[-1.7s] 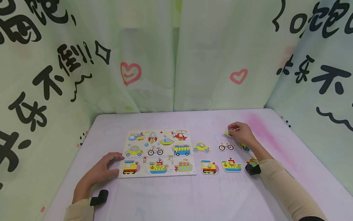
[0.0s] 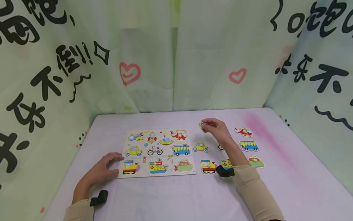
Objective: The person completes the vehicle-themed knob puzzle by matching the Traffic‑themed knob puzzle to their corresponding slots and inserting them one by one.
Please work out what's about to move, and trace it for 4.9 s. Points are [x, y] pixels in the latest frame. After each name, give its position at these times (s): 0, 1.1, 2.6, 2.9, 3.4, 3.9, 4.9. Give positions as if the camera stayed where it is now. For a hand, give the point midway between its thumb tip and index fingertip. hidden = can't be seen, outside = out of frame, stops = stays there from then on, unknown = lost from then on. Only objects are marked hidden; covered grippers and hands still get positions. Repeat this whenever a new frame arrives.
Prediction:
yellow UFO puzzle piece: [202, 128] [180, 134] [165, 143] stops
right hand: [206, 123] [184, 129] [168, 138] [168, 139] [168, 138] [168, 136] [181, 135]

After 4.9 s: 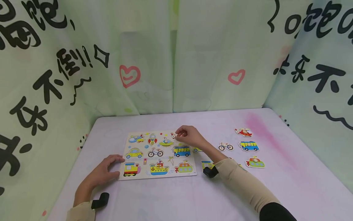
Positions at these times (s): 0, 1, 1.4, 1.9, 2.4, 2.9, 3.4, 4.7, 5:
right hand: [181, 136] [199, 138] [204, 137] [215, 135] [225, 134] [234, 133] [242, 132] [245, 129] [245, 130]

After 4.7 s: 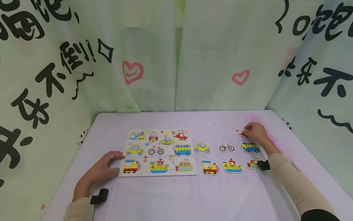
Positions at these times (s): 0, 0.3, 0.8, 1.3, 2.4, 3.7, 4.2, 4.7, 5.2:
red helicopter puzzle piece: [244, 133] [243, 134] [242, 131] [239, 131] [224, 129] [195, 130] [187, 131] [183, 134] [180, 135]
right hand: [247, 131] [247, 131] [246, 129] [242, 127] [226, 125] [200, 126] [192, 128] [188, 129] [184, 131]

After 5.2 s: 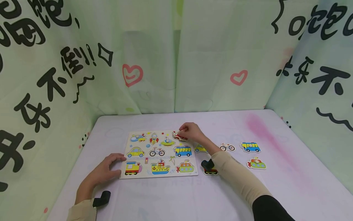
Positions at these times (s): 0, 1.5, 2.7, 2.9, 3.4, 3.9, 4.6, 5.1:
right hand: [184, 131] [189, 132] [202, 141] [204, 142] [205, 144] [205, 144] [204, 140] [201, 140]

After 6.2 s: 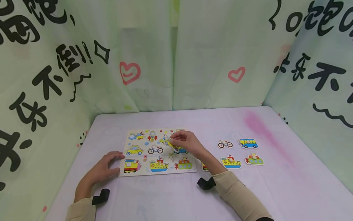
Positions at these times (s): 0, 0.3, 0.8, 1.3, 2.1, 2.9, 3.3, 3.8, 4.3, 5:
yellow car puzzle piece: [172, 144] [165, 146] [154, 147] [143, 150] [134, 152] stops
right hand: [176, 139] [170, 141] [160, 143] [149, 145] [140, 147] [139, 146] [139, 145] [139, 145] [142, 144] [148, 145]

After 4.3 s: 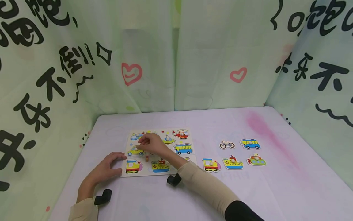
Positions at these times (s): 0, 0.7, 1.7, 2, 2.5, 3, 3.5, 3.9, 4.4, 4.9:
right hand: [144, 145] [150, 146] [160, 153] [166, 154] [179, 151] [187, 148] [198, 145] [207, 144] [215, 144] [225, 143]

